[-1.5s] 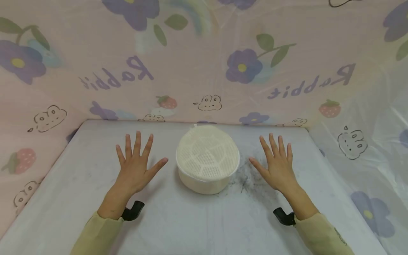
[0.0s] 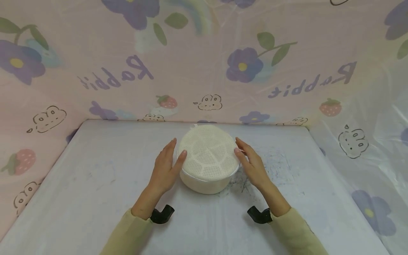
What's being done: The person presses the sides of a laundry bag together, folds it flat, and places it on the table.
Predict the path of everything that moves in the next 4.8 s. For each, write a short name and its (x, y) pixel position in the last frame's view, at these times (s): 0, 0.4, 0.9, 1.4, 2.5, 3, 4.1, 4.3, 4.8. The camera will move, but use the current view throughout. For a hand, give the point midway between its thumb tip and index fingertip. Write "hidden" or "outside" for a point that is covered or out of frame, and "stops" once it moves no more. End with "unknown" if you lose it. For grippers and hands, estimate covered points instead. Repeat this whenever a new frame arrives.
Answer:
left hand: (182, 146) (189, 149) (194, 150) (193, 152) (190, 153) (190, 153) (203, 159) (204, 161) (204, 162)
right hand: (238, 145) (233, 144) (231, 147) (230, 151) (225, 154) (225, 155) (209, 161) stops

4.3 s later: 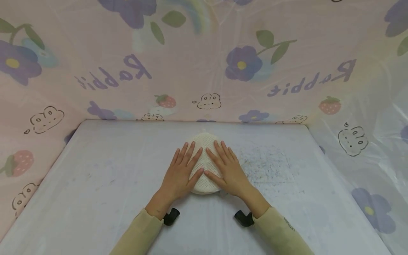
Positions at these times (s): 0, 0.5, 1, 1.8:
left hand: (203, 160) (203, 162) (204, 165) (204, 169)
right hand: (208, 161) (209, 163) (209, 166) (209, 170)

